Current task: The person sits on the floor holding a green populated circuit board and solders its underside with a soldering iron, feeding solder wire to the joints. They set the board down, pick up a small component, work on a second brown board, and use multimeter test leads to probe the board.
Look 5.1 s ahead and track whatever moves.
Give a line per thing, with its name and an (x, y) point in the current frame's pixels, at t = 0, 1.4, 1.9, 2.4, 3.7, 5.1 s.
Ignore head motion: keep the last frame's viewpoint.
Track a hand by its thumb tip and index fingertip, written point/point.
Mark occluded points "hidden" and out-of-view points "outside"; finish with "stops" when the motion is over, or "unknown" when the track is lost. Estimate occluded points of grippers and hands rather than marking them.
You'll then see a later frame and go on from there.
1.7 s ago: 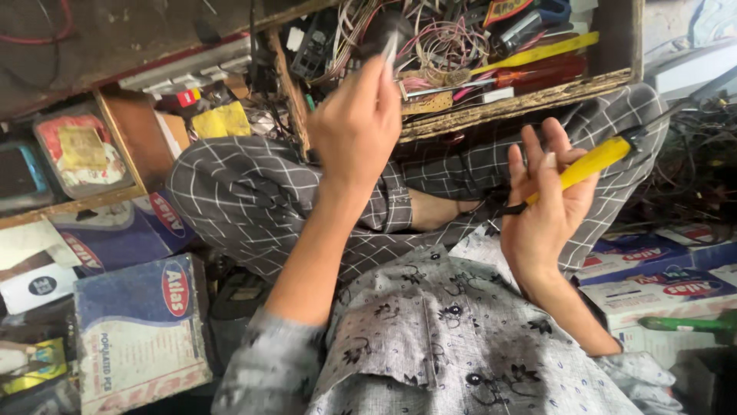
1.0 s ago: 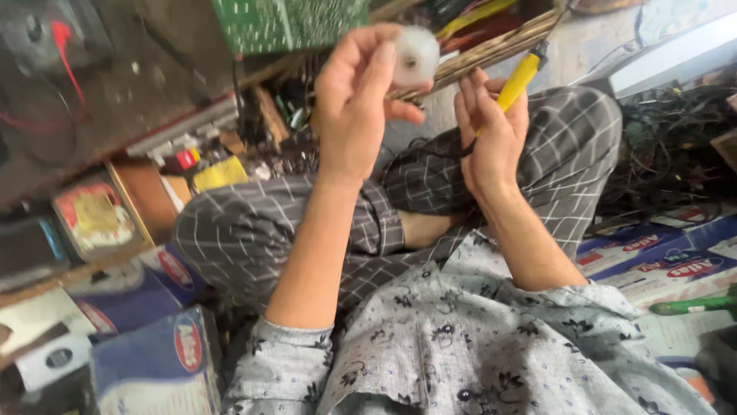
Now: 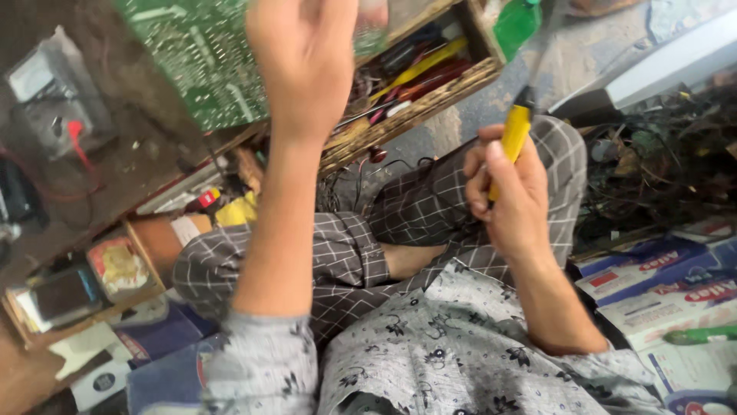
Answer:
yellow soldering iron: (518, 122) (412, 165) (374, 148) (366, 137) stops
white spool of desoldering wick: (371, 21) (257, 89) (252, 87) (251, 85) (252, 85) (259, 92)
left hand: (334, 12)/outside (259, 86)/(247, 85) (256, 84)/(243, 86) (257, 83)/(243, 85) (258, 80)/(243, 81) (261, 87)/(254, 93)
right hand: (500, 147)/(491, 129) (430, 189)/(423, 162) (386, 165)/(385, 143) (376, 154)/(373, 129) (377, 151)/(371, 133) (381, 155)/(377, 135)

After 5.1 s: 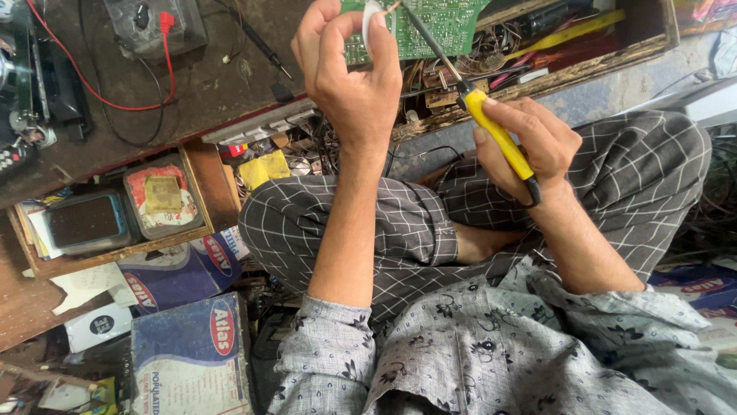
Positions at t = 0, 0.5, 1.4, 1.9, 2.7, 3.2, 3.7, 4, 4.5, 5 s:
yellow soldering iron: (477, 104) (492, 113) (479, 97) (479, 98) (477, 99) (482, 99) (501, 98) (526, 115) (549, 126) (558, 128)
white spool of desoldering wick: (372, 27) (371, 24) (372, 20) (373, 22) (377, 25) (378, 24) (372, 21) (226, 149) (207, 289) (344, 6)
left hand: (376, 21)/(366, 26) (375, 20)/(363, 25) (381, 12)/(368, 18) (381, 17)/(369, 24) (381, 21)/(371, 27) (384, 20)/(373, 26) (375, 18)/(365, 23) (235, 163)/(221, 159) (214, 289)/(209, 290) outside/(332, 9)
right hand: (484, 124)/(492, 100) (497, 132)/(508, 109) (485, 117)/(494, 94) (484, 118)/(494, 95) (485, 119)/(493, 95) (487, 119)/(498, 95) (518, 109)/(517, 94) (551, 130)/(547, 119) (576, 140)/(573, 127) (573, 144)/(577, 129)

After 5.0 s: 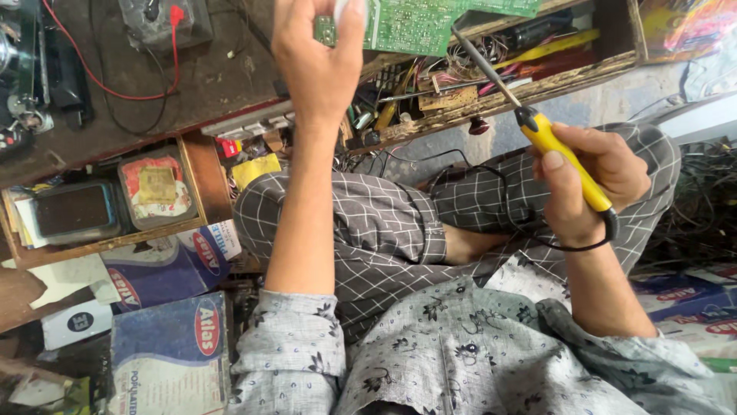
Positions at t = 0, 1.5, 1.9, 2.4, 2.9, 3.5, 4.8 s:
yellow soldering iron: (541, 134) (461, 98) (461, 99) (461, 98) (463, 98) (462, 101) (688, 110)
white spool of desoldering wick: (346, 12) (374, 23) (374, 26) (376, 28) (377, 28) (377, 30) outside
left hand: (352, 4)/(334, 13) (379, 19)/(361, 36) (378, 23)/(361, 37) (380, 25)/(363, 40) (379, 29)/(364, 34) (380, 32)/(364, 40) outside
right hand: (555, 149)/(559, 136) (465, 119)/(473, 96) (464, 118)/(474, 96) (466, 119)/(474, 97) (468, 119)/(477, 97) (467, 123)/(477, 99) (632, 134)/(674, 114)

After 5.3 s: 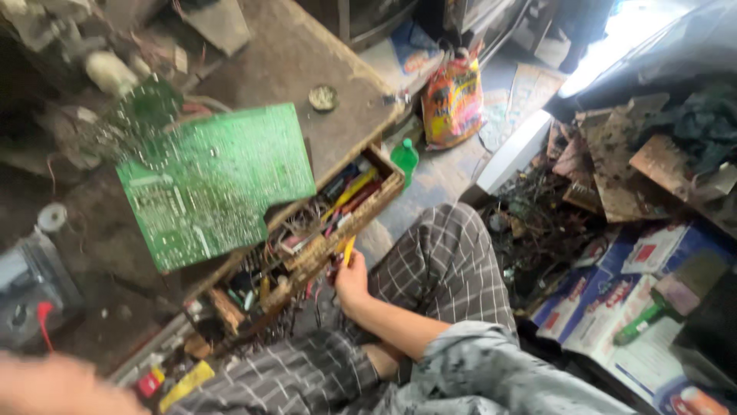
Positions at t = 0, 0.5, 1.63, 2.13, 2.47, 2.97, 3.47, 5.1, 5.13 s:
folded yellowish banknote: outside outside hidden (176, 414) (256, 330) (321, 259) (325, 242) (371, 160) (371, 161)
left hand: (68, 331)/(58, 347) outside unknown
right hand: (338, 254)/(342, 245) (327, 216)/(330, 202) (337, 285)/(323, 262) (229, 347)/(230, 350) (292, 288)/(287, 293) (340, 233)/(334, 237) (342, 221)/(333, 221) (385, 147)/(383, 154) (384, 148)/(384, 154)

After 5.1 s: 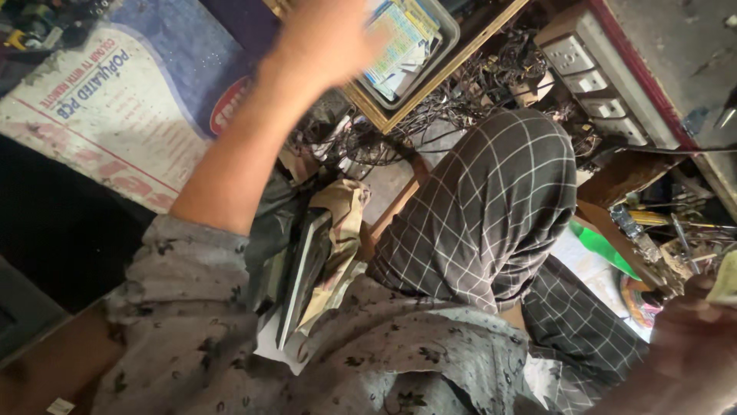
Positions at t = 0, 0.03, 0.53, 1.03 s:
bunch of small printed papers: (401, 46) (401, 46) (412, 36) (411, 36)
left hand: (385, 35)/(373, 7) (383, 50)/(381, 11) (385, 72)/(397, 26) (388, 70)/(391, 28)

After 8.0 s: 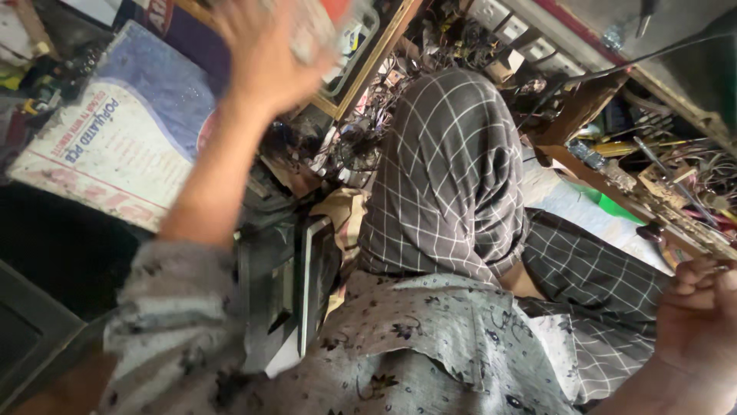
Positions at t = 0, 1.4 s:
container lid with red and white label: (320, 23) (419, 74)
left hand: (346, 72)/outside (633, 203)/(655, 206)
right hand: (721, 281)/(726, 282) (622, 204)/(697, 165)

